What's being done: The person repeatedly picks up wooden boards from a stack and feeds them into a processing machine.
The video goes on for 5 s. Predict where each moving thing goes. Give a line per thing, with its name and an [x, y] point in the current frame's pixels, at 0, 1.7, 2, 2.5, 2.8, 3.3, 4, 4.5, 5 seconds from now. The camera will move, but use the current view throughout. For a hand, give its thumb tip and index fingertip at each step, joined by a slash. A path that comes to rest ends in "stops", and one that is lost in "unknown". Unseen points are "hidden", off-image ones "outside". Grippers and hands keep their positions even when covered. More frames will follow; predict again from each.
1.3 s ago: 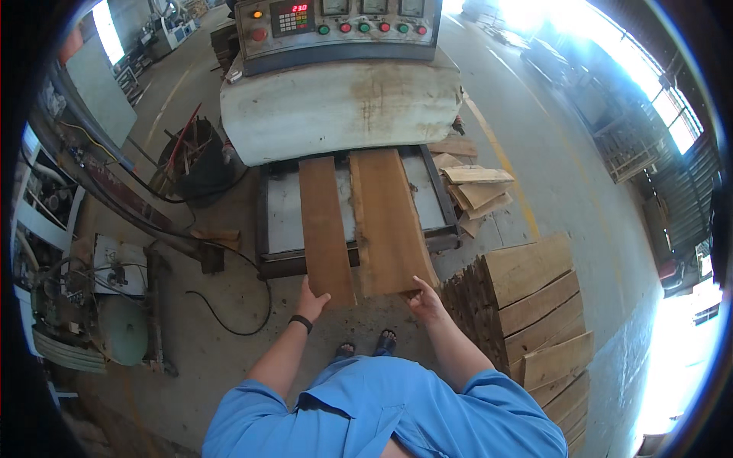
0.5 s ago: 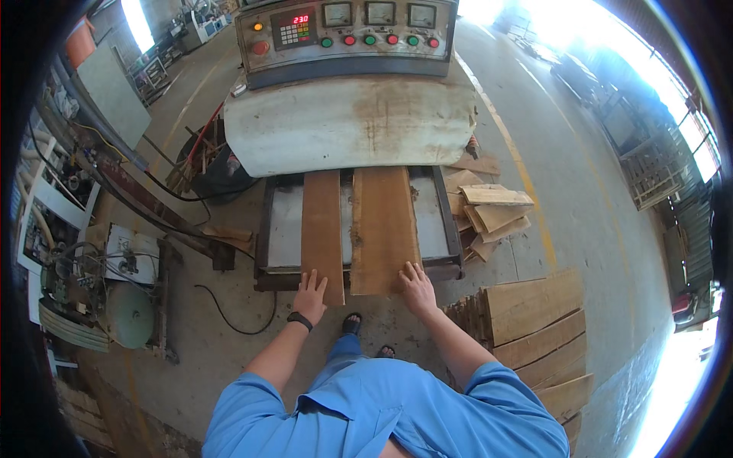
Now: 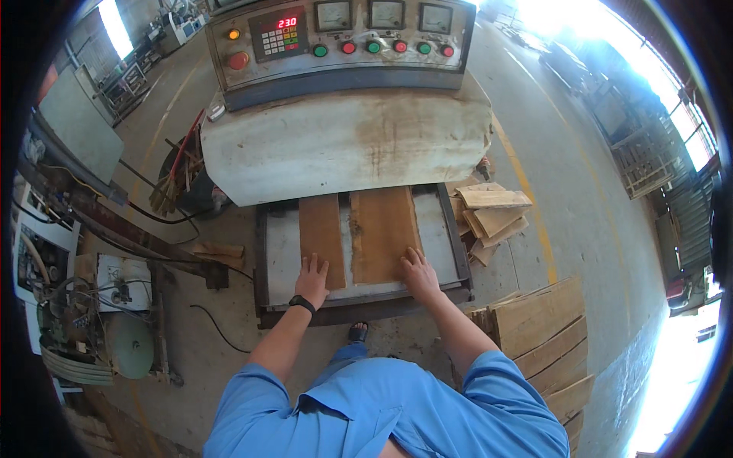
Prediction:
narrow brown wooden board: [321, 235] [343, 251] [343, 251] hidden hidden hidden hidden hidden hidden
wide bark-edged wooden board: [384, 231] [411, 250] [411, 250] hidden hidden hidden hidden hidden hidden
wide pale wooden board: [541, 316] [541, 316] [541, 316] [541, 316] [533, 310] [546, 313] [561, 349] [562, 343] [553, 318]
left hand: [324, 293]/[324, 263] [431, 404]/[446, 393] [450, 431]/[466, 423] [496, 339]/[504, 318] [491, 309]/[491, 290] [506, 311]/[504, 304] [525, 398]/[535, 376] [502, 383]/[528, 364] [500, 339]/[507, 325]
right hand: [408, 276]/[403, 259] [423, 435]/[429, 429] [428, 455]/[433, 452] [483, 440]/[492, 438] [506, 426]/[518, 425] [513, 423]/[519, 435] [533, 381]/[531, 379] [530, 376]/[529, 372] [527, 396]/[541, 412]

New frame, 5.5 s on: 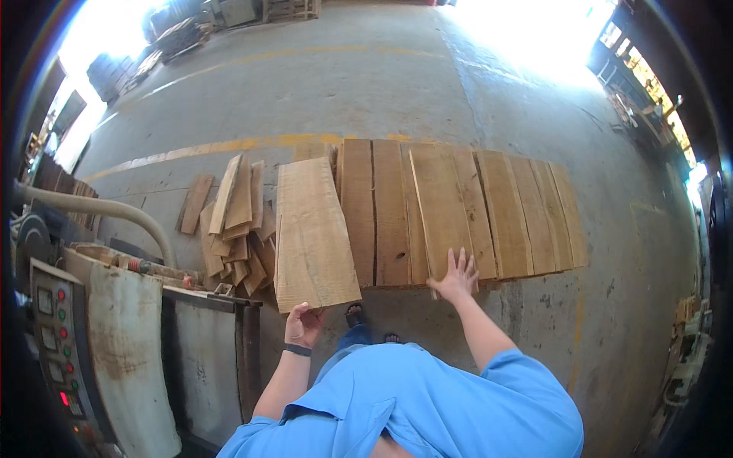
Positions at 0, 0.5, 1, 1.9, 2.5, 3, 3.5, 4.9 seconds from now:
wide pale wooden board: [313, 234] [318, 293] [258, 395] [212, 429] [204, 434] [198, 424] [186, 417] [173, 410]
short tan wooden board: [441, 218] [440, 254] [416, 265] [227, 363] [210, 382] [199, 374] [185, 367] [171, 360]
left hand: [306, 305]/[309, 290] [314, 354]/[310, 336] [300, 426]/[287, 409] [277, 439]/[272, 432] [287, 434]/[269, 431] [270, 424]/[247, 416] [246, 415]/[224, 407] [216, 401]/[202, 393]
right hand: [431, 283]/[455, 250] [462, 291]/[465, 292] [452, 287]/[449, 294] [275, 347]/[279, 335] [293, 383]/[262, 375] [264, 370]/[236, 363] [235, 364]/[211, 356] [340, 372]/[335, 360]

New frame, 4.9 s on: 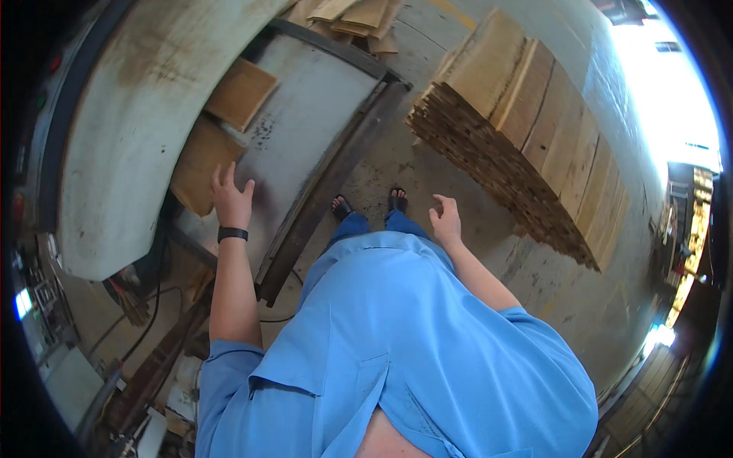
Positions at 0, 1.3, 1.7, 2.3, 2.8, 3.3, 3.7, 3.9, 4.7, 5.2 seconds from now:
wide pale wooden board: [204, 164] [300, 198] hidden hidden hidden hidden hidden hidden hidden hidden
left hand: [251, 183]/[236, 164] [473, 276]/[473, 270] [501, 246]/[498, 242] [503, 209]/[498, 208] [515, 210]/[508, 205] [499, 137]/[491, 114] [487, 135]/[474, 111] [486, 134]/[472, 110] [484, 128]/[477, 121] [484, 133]/[481, 130]
right hand: [432, 210]/[435, 196] [495, 282]/[494, 279] [538, 283]/[530, 276] [537, 244]/[531, 243] [546, 236]/[542, 229] [545, 199]/[555, 193] [557, 215]/[560, 220] [559, 212]/[558, 212] [545, 195]/[541, 193] [560, 180]/[554, 177]

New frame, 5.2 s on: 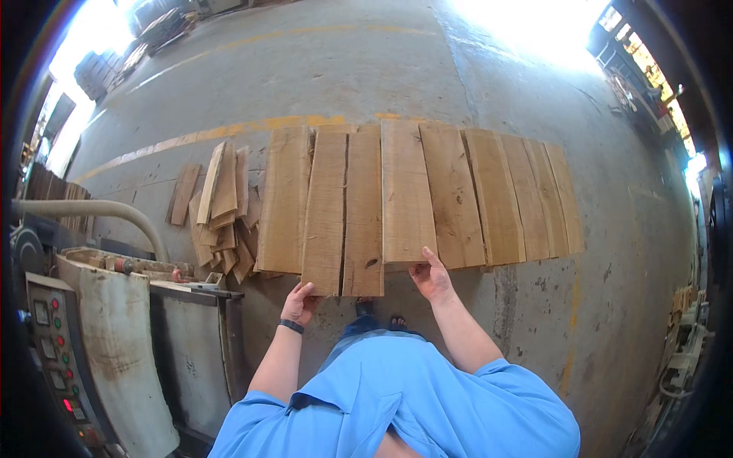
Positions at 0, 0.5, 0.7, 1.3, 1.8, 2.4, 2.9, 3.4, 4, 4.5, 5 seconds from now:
wooden board split lengthwise: [345, 213] [351, 266] [344, 314] [241, 445] [211, 439] [200, 429] [197, 422] [180, 415] [163, 407] [159, 404] [165, 398]
plain tan wooden board: [407, 191] [428, 231] [427, 245] [278, 333] [221, 355] [206, 358] [199, 366] [182, 356] [170, 352] [160, 353] [160, 353]
left hand: [311, 285]/[314, 277] [319, 329]/[323, 309] [320, 370]/[319, 344] [292, 454]/[283, 437] [276, 447]/[270, 436] [280, 426]/[255, 430] [272, 412]/[251, 407] [240, 405]/[222, 398] [223, 398]/[204, 390] [210, 394]/[191, 387] [204, 384]/[187, 376]
right hand: [427, 250]/[423, 249] [452, 292]/[452, 278] [463, 301]/[459, 287] [359, 339]/[344, 328] [277, 352]/[274, 346] [265, 355]/[254, 334] [263, 360]/[242, 359] [220, 348]/[208, 347] [192, 341]/[184, 340] [212, 357]/[200, 355] [297, 358]/[293, 351]

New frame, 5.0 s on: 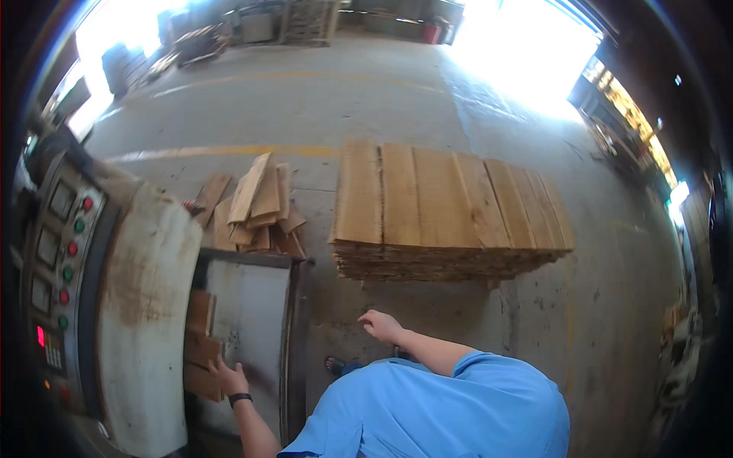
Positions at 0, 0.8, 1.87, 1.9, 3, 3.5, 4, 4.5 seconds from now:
wooden board split lengthwise: [203, 364] [253, 389] hidden hidden hidden hidden hidden hidden
knotty wooden board: [479, 202] [479, 202] [481, 204] [481, 205] [472, 213] [489, 215] [479, 236] [371, 328]
wooden board with pale edges: [515, 207] [515, 207] [516, 204] [516, 204] [515, 219] [537, 221] [530, 223] [438, 270]
left hand: [241, 365]/[219, 356] [455, 332]/[452, 316] [478, 247]/[459, 233] [478, 247]/[459, 235] [466, 262]/[456, 265] [483, 256]/[476, 250] [478, 298]/[468, 287] [402, 387]/[382, 372]
right hand: [367, 325]/[361, 320] [485, 366]/[484, 361] [518, 251]/[530, 242] [516, 252]/[528, 242] [517, 271]/[511, 271] [544, 264]/[536, 260] [543, 263]/[536, 254] [488, 286]/[468, 280]

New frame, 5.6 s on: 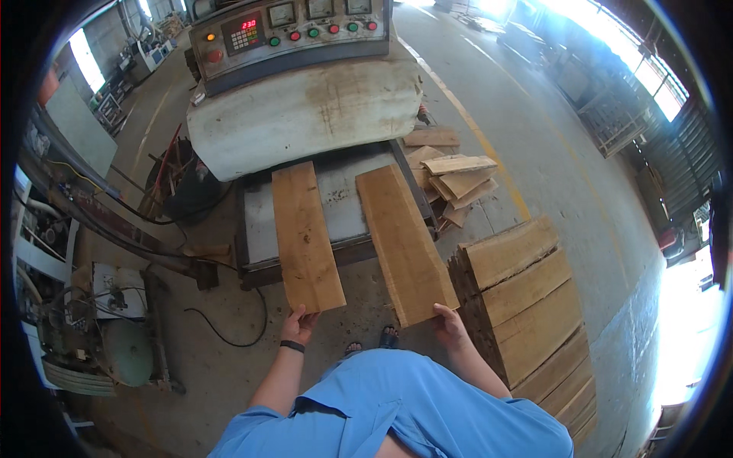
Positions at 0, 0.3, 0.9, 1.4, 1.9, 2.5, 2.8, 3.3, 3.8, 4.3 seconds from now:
knotty wooden board: [305, 237] [308, 225] [312, 219] [301, 200] [297, 186] [296, 179] [297, 173] [298, 171] [298, 171] hidden
wooden board with pale edges: [403, 245] [378, 220] [374, 212] [357, 190] [348, 176] [342, 169] [346, 162] [346, 162] [346, 162] hidden
left hand: [302, 305]/[301, 298] [307, 288]/[305, 281] [320, 295]/[317, 270] [309, 258]/[308, 235] [306, 236]/[304, 214] [304, 214]/[302, 195] [310, 217]/[307, 199] [373, 267]/[382, 253] [428, 366]/[442, 359] [451, 432]/[462, 430]
right hand: [435, 305]/[432, 297] [398, 280]/[392, 278] [399, 284]/[395, 256] [385, 241]/[379, 218] [377, 223]/[372, 200] [368, 205]/[363, 183] [374, 224]/[372, 205] [406, 329]/[412, 323] [386, 427]/[393, 426] [370, 448]/[372, 449]

